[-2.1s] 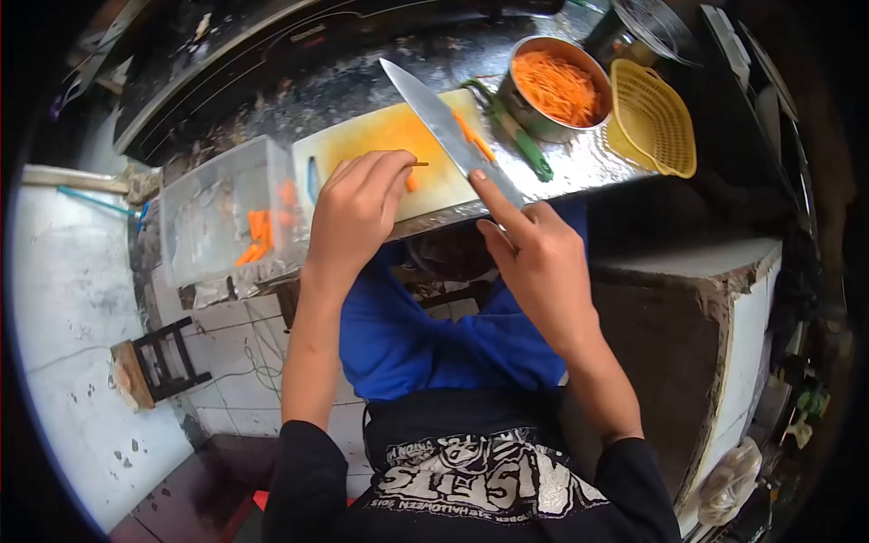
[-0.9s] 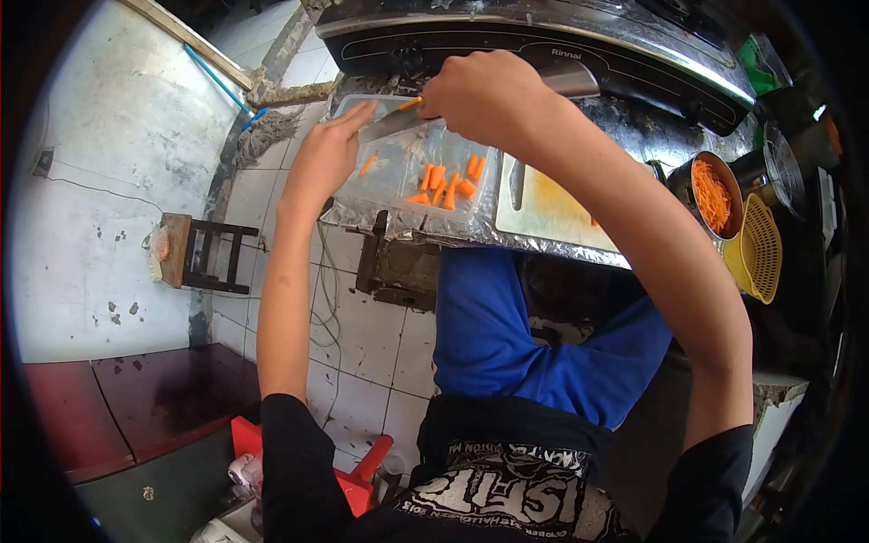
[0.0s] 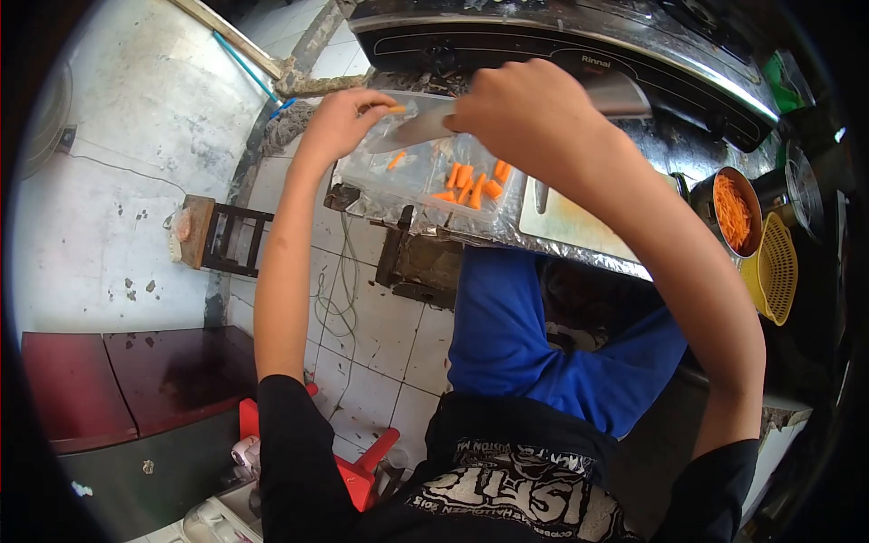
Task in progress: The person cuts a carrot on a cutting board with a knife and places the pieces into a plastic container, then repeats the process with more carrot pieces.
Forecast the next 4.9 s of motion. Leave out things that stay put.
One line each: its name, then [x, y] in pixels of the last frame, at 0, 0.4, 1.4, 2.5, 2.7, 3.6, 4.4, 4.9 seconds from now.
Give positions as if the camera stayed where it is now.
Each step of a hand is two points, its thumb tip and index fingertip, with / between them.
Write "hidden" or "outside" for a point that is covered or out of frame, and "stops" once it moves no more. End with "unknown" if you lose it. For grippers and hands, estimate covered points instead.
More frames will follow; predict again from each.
large steel kitchen knife: [441, 124] [672, 176] [628, 211] [623, 206] [656, 213] [479, 128] [458, 101] [476, 100]
thin carrot strips: [395, 109] [396, 117] [398, 137] stops
narrow carrot piece: [616, 224] [616, 224] hidden hidden [617, 218] [458, 116] [394, 114] hidden
left hand: [385, 107]/[388, 100] [435, 131]/[435, 123] [609, 224]/[613, 207] [607, 225]/[611, 209] [611, 226]/[617, 211] [377, 133]/[382, 115] [375, 120]/[382, 108] [398, 111]/[401, 99]
right hand: [483, 125]/[479, 129] [680, 242]/[686, 174] [618, 279]/[639, 224] [621, 252]/[635, 202] [654, 249]/[664, 195] [524, 142]/[488, 129] [503, 112]/[477, 100] [525, 115]/[500, 98]

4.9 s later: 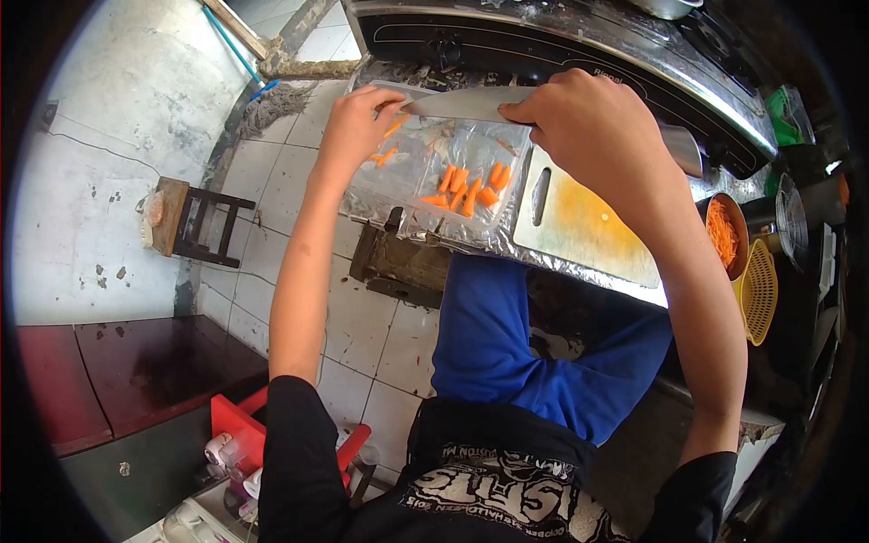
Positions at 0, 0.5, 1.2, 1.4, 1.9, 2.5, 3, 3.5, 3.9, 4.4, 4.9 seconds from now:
large steel kitchen knife: [492, 106] [551, 99] [655, 168] [669, 191] [663, 247] [651, 270] [647, 265] [641, 247] [642, 246] [634, 254] [631, 249]
tapered carrot chunk: [458, 179] [458, 179] [458, 170] [486, 146] [624, 229] stops
left hand: [396, 105]/[400, 93] [434, 167]/[442, 150] [453, 168]/[464, 156] [480, 154]/[492, 140] [626, 236]/[633, 221] [614, 221]/[619, 202] [626, 242]/[638, 219] [622, 242]/[631, 219] [624, 234]/[626, 219] stops
right hand: [542, 129]/[517, 107] [607, 145]/[583, 114] [680, 233]/[676, 192] [682, 256]/[684, 219] [663, 287]/[670, 253] [636, 309]/[667, 264] [630, 295]/[665, 259] [629, 285]/[659, 238] [623, 293]/[657, 249] [604, 313]/[644, 268] [604, 309]/[639, 261]

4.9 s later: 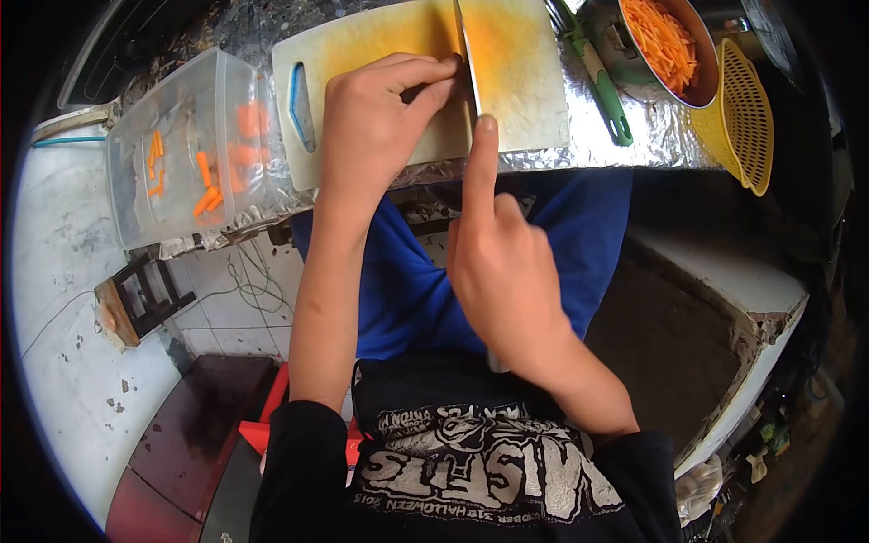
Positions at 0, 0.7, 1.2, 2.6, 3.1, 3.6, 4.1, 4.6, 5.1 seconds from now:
large steel kitchen knife: [475, 106] [523, 66] [491, 156] [440, 128] [439, 128] [435, 111] [427, 128] [423, 121] [452, 121]
halved carrot piece: hidden hidden [445, 76] [420, 105] [419, 104] [421, 103] [423, 101] hidden hidden
left hand: [449, 83]/[444, 68] [463, 87]/[455, 49] [459, 105]/[438, 65] [408, 130]/[401, 99] [404, 121]/[402, 97] [404, 119]/[400, 96] [397, 124]/[402, 102] [402, 122]/[403, 106] [412, 123]/[407, 112]
right hand: [469, 222]/[497, 123] [516, 175]/[541, 83] [468, 239]/[468, 160] [444, 235]/[474, 135] [446, 242]/[472, 143] [441, 185]/[464, 83] [449, 214]/[449, 114] [446, 213]/[446, 114] [484, 199]/[458, 94]

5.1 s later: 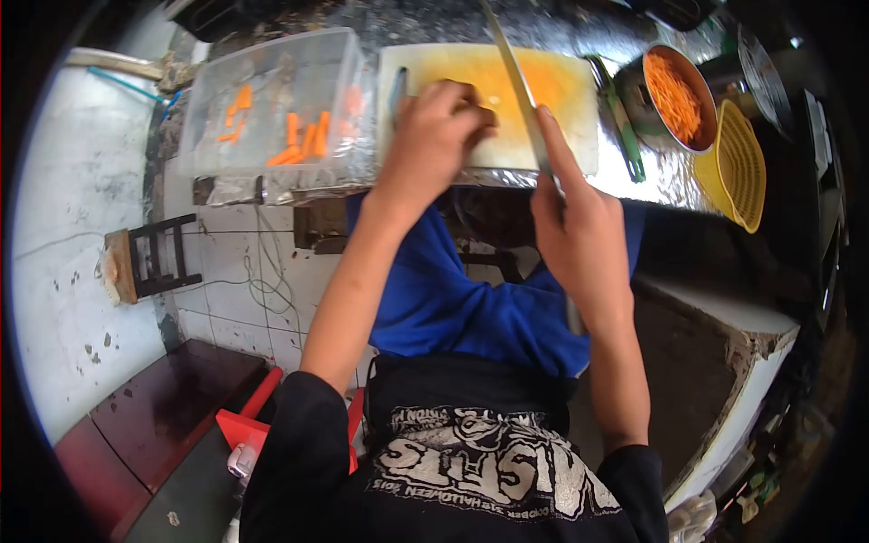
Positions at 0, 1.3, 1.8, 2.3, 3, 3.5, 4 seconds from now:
large steel kitchen knife: [534, 125] [185, 85] [192, 65] [187, 32] [579, 123] [561, 127] [548, 111]
left hand: [489, 133]/[487, 124] [193, 134]/[204, 87] [202, 130]/[210, 80] [196, 126]/[206, 97] [535, 118]/[530, 92] [534, 112]/[537, 91] [526, 111]/[533, 95]
right hand: [543, 185]/[543, 107] [203, 51]/[205, 54] [211, 27]/[220, 29] outside [580, 188]/[604, 117] [548, 195]/[584, 127] [526, 203]/[567, 129]

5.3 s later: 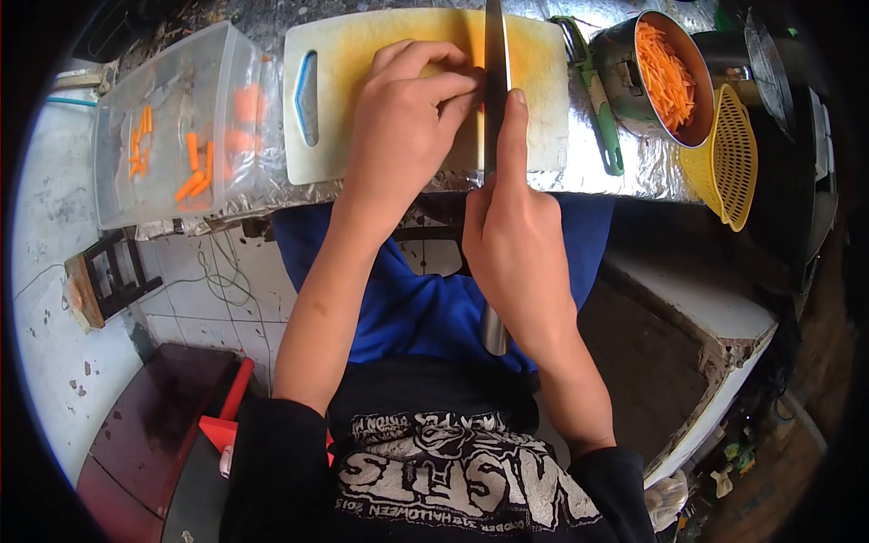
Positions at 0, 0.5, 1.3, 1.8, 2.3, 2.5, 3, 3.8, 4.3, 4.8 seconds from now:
large steel kitchen knife: [494, 115] [542, 87] [151, 125] [74, 143] hidden hidden outside [530, 112] [512, 130] [496, 132]
tapered carrot chunk: hidden [481, 87] [229, 40] [168, 92] [137, 128] [137, 128] [137, 128] hidden hidden hidden
short thick carrot chunk: [224, 150] [224, 150] [224, 150] [224, 150] [224, 150] [224, 150] [223, 146] [468, 107] [481, 101] [473, 97]
left hand: [464, 96]/[470, 83] [476, 97]/[489, 67] [105, 182]/[109, 160] [95, 184]/[89, 125] [104, 182]/[104, 138] [127, 171]/[129, 137] [218, 156]/[216, 134] [468, 126]/[475, 79] [474, 110]/[468, 83] [465, 111]/[466, 91]
right hand: [483, 193]/[524, 99] [532, 147]/[576, 56] [247, 171]/[177, 139] [73, 136]/[82, 124] unknown

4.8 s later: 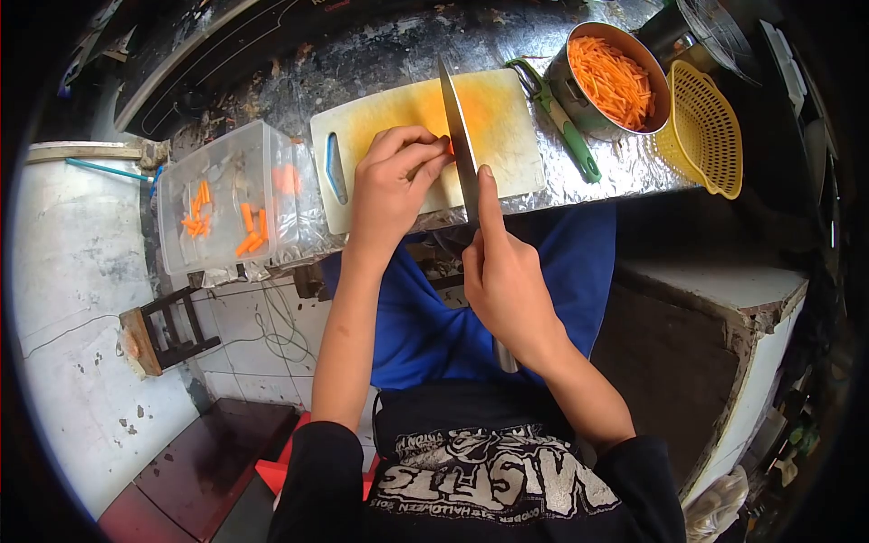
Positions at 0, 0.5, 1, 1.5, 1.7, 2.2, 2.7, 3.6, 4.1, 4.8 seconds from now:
large steel kitchen knife: [467, 170] [456, 164] [461, 134] [482, 167] [476, 186] [462, 165] [436, 168] [428, 164] [424, 161] [420, 168]
short thick carrot chunk: [448, 148] [451, 149] [453, 151] [463, 124] [437, 134] [420, 160] stops
left hand: [446, 160]/[444, 144] [439, 162]/[438, 147] [443, 167]/[443, 139] [443, 150]/[426, 119] [448, 144]/[429, 118] [422, 174]/[416, 143] [416, 170]/[411, 152] [411, 174]/[413, 157] stops
right hand: [469, 248]/[495, 170] [450, 260]/[475, 179] [458, 209]/[486, 137] [488, 236]/[476, 180] [478, 247]/[457, 190] [477, 234]/[486, 155] [443, 249]/[463, 171] [437, 227]/[449, 149] [435, 222]/[443, 147] [431, 223]/[436, 150]

